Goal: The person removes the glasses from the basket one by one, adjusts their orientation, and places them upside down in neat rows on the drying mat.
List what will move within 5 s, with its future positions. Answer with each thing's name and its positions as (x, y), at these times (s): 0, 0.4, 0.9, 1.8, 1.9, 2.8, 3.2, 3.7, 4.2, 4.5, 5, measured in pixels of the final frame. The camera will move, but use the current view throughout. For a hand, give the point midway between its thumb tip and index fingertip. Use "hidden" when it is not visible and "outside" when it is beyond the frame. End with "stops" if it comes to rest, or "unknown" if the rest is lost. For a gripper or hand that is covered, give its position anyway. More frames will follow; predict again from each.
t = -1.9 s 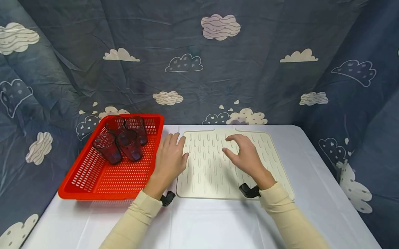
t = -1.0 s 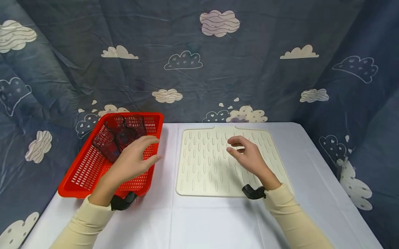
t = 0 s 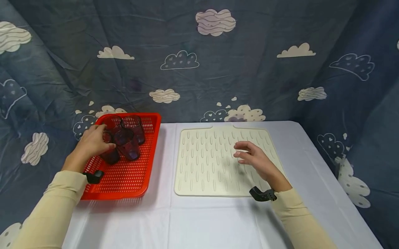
smoky gray drinking glass: (110, 153) (111, 152) (111, 151) (110, 152) (109, 152) (90, 129) (111, 122) (136, 120) (160, 123) (169, 127) (187, 137)
left hand: (117, 135) (116, 139) (117, 139) (116, 142) (116, 141) (91, 119) (107, 109) (132, 106) (153, 113) (165, 117) (183, 129)
right hand: (240, 148) (242, 152) (242, 154) (243, 155) (244, 154) (243, 155) (245, 156) (246, 157) (246, 158) stops

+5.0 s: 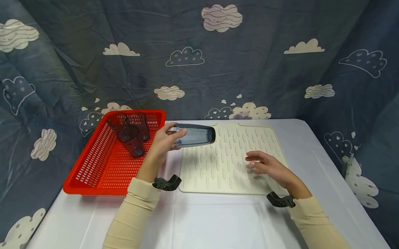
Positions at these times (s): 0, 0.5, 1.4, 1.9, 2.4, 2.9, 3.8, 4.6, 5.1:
smoky gray drinking glass: (194, 135) (201, 144) (210, 150) (217, 155) (220, 155) (219, 154) (246, 141) (279, 129) (283, 122)
left hand: (188, 126) (196, 135) (205, 142) (211, 146) (212, 146) (212, 146) (203, 142) (200, 147) (202, 146)
right hand: (253, 159) (255, 157) (251, 156) (246, 156) (236, 154) (233, 152) (261, 140) (289, 122) (290, 114)

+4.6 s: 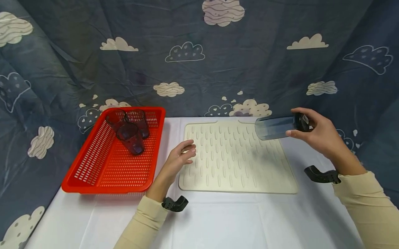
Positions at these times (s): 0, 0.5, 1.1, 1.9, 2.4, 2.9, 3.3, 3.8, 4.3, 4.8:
smoky gray drinking glass: (281, 127) (290, 126) (284, 125) (269, 128) (267, 129) (267, 129) (268, 129) (268, 129) (271, 127) (271, 127)
left hand: (201, 145) (202, 144) (205, 147) (207, 150) (209, 152) (209, 152) (211, 153) (212, 153) (211, 150) (201, 146)
right hand: (291, 120) (292, 112) (283, 110) (273, 116) (271, 118) (271, 118) (272, 118) (271, 118) (269, 116) (251, 119)

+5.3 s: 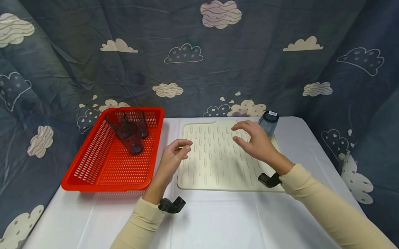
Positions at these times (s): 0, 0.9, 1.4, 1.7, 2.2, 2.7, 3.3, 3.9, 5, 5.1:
left hand: (197, 145) (172, 136) (143, 122) (136, 125) (139, 130) (138, 132) (137, 136) (138, 139) (123, 132) (121, 129)
right hand: (239, 134) (231, 146) (228, 146) (227, 148) (228, 151) (228, 152) (232, 151) (234, 153) (236, 154) (238, 155)

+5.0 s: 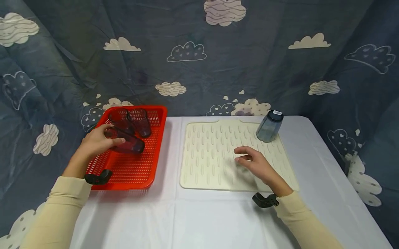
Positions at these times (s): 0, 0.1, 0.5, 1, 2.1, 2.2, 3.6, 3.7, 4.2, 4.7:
smoky gray drinking glass: (127, 142) (125, 139) (135, 131) (166, 131) (216, 147) (215, 148) (214, 154) (215, 154) (217, 140) (230, 117)
left hand: (126, 131) (124, 129) (128, 121) (156, 122) (206, 139) (206, 141) (204, 146) (204, 146) (201, 137) (198, 138)
right hand: (240, 154) (241, 155) (245, 152) (250, 153) (257, 157) (257, 158) (230, 153) (230, 153) (236, 138) (248, 114)

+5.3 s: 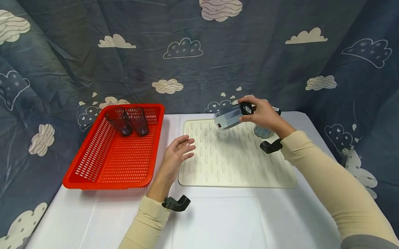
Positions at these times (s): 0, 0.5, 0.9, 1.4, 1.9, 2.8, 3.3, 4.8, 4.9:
left hand: (196, 140) (197, 143) (198, 145) (200, 147) (201, 148) (198, 148) (199, 150) (139, 115) (136, 113)
right hand: (244, 111) (241, 110) (239, 111) (234, 114) (234, 114) (249, 121) (263, 155) (249, 161) (249, 161)

